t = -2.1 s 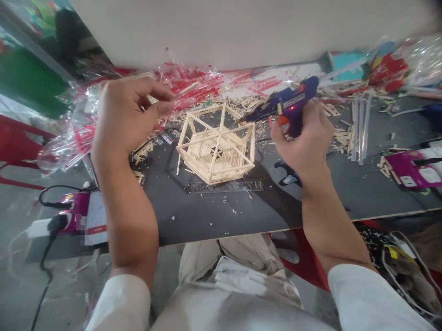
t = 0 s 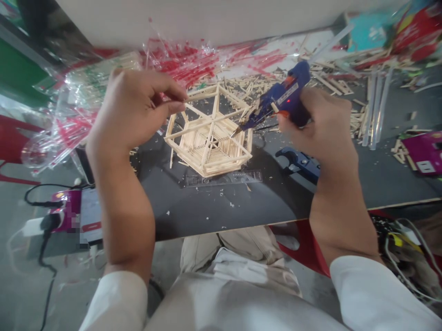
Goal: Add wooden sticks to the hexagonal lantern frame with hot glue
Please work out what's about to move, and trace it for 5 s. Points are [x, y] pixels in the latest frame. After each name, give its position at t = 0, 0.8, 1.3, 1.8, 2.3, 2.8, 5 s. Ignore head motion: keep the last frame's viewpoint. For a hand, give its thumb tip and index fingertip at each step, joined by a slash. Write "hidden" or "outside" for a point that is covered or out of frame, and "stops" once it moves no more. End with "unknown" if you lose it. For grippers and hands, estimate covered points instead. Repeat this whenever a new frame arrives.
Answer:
blue hot glue gun: [282, 97] [295, 98] [303, 100] [302, 92] [298, 119] stops
thin wooden stick: [198, 96] [211, 118] [216, 119] [240, 138] [234, 139] [235, 139] [234, 133]
left hand: [188, 105]/[186, 105] [198, 111]/[202, 110] [202, 111]/[207, 110] [228, 126]/[234, 129] [225, 128]/[231, 133] [225, 129]/[231, 128] [195, 117]/[202, 111]
right hand: [281, 117]/[286, 114] [296, 116]/[314, 117] [301, 118]/[323, 118] [296, 116]/[308, 115] [272, 121]/[260, 116] [247, 165]/[239, 144] [256, 160]/[241, 136]

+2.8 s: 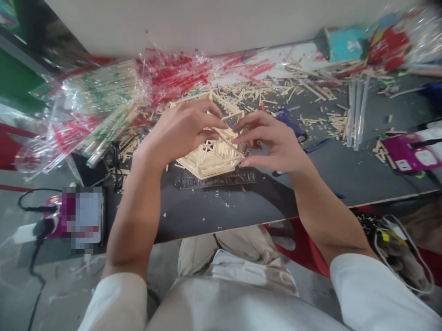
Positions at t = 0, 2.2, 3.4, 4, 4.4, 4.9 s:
left hand: [218, 133]/[225, 131] [190, 122]/[197, 116] [169, 155]/[168, 153] [166, 157]/[175, 156] [167, 155]/[174, 149] [166, 154]/[168, 151]
right hand: [240, 165]/[232, 146] [248, 161]/[234, 139] [243, 125]/[247, 131] [238, 128]/[242, 121] [237, 128]/[237, 121] [238, 127]/[243, 129]

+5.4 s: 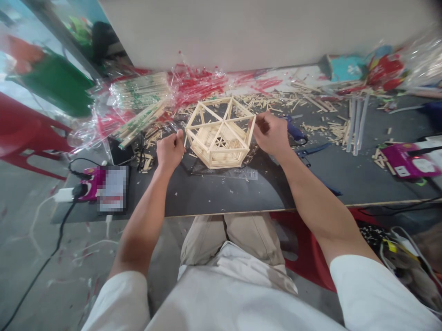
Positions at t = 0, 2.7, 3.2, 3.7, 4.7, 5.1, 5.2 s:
hexagonal wooden lantern frame: [221, 134] [223, 130] [222, 133] [222, 130] [222, 130] [219, 123] [220, 123]
right hand: [246, 124]/[252, 126] [248, 124]/[250, 124] [249, 126]/[250, 125] [257, 122]/[252, 122] [257, 119]/[252, 118] stops

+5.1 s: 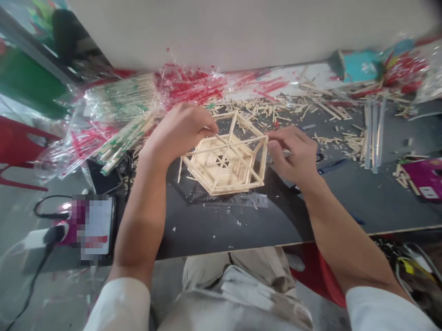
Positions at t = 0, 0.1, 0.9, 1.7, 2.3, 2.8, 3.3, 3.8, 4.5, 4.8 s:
left hand: [213, 132]/[216, 138] [213, 133]/[216, 138] [209, 138]/[216, 137] [209, 135]/[214, 138] [211, 138]/[216, 136] [215, 139]/[218, 138] [212, 139]/[215, 137] [211, 143]/[218, 143] [207, 137]/[215, 133] [211, 138]/[214, 137]

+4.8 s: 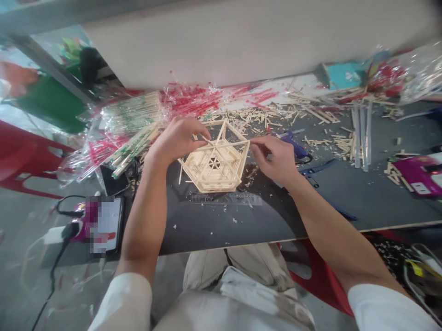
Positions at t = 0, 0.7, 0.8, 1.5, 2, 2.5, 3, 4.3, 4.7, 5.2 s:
left hand: [207, 143]/[209, 142] [206, 144]/[210, 141] [206, 144]/[211, 143] [203, 143]/[210, 141] [195, 136]/[205, 137] [200, 144]/[200, 140] [204, 140]/[203, 142] [202, 141]/[202, 137] [200, 138]/[202, 140] [191, 128]/[186, 130]
right hand: [253, 147]/[247, 146] [252, 148]/[247, 149] [252, 148]/[247, 149] [250, 148]/[247, 151] [251, 148]/[246, 150] [263, 139]/[258, 138] [258, 142]/[254, 142] [254, 145]/[251, 146] [255, 145]/[251, 146] [258, 142]/[252, 144]

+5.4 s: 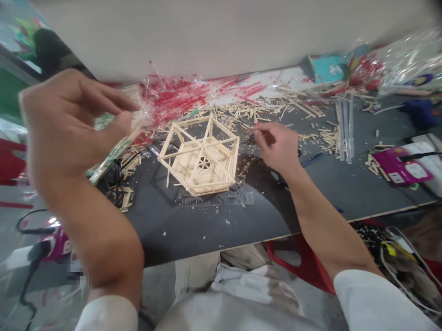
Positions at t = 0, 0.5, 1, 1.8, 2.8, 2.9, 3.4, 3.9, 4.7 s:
blue hot glue gun: [280, 144] [269, 136] [268, 139] [275, 136] [282, 133] [283, 132] [284, 131] [294, 132] hidden
thin wooden stick: [168, 175] [168, 175] [168, 175] [161, 174] [141, 149] [149, 148] [191, 145] [202, 138] [208, 148]
right hand: [257, 132]/[252, 134] [266, 136]/[272, 128] [274, 131]/[283, 118] [268, 139]/[281, 126] [275, 139]/[290, 128] [277, 138]/[291, 127] [280, 134]/[293, 125] [212, 136]/[211, 134] [225, 152]/[225, 151]

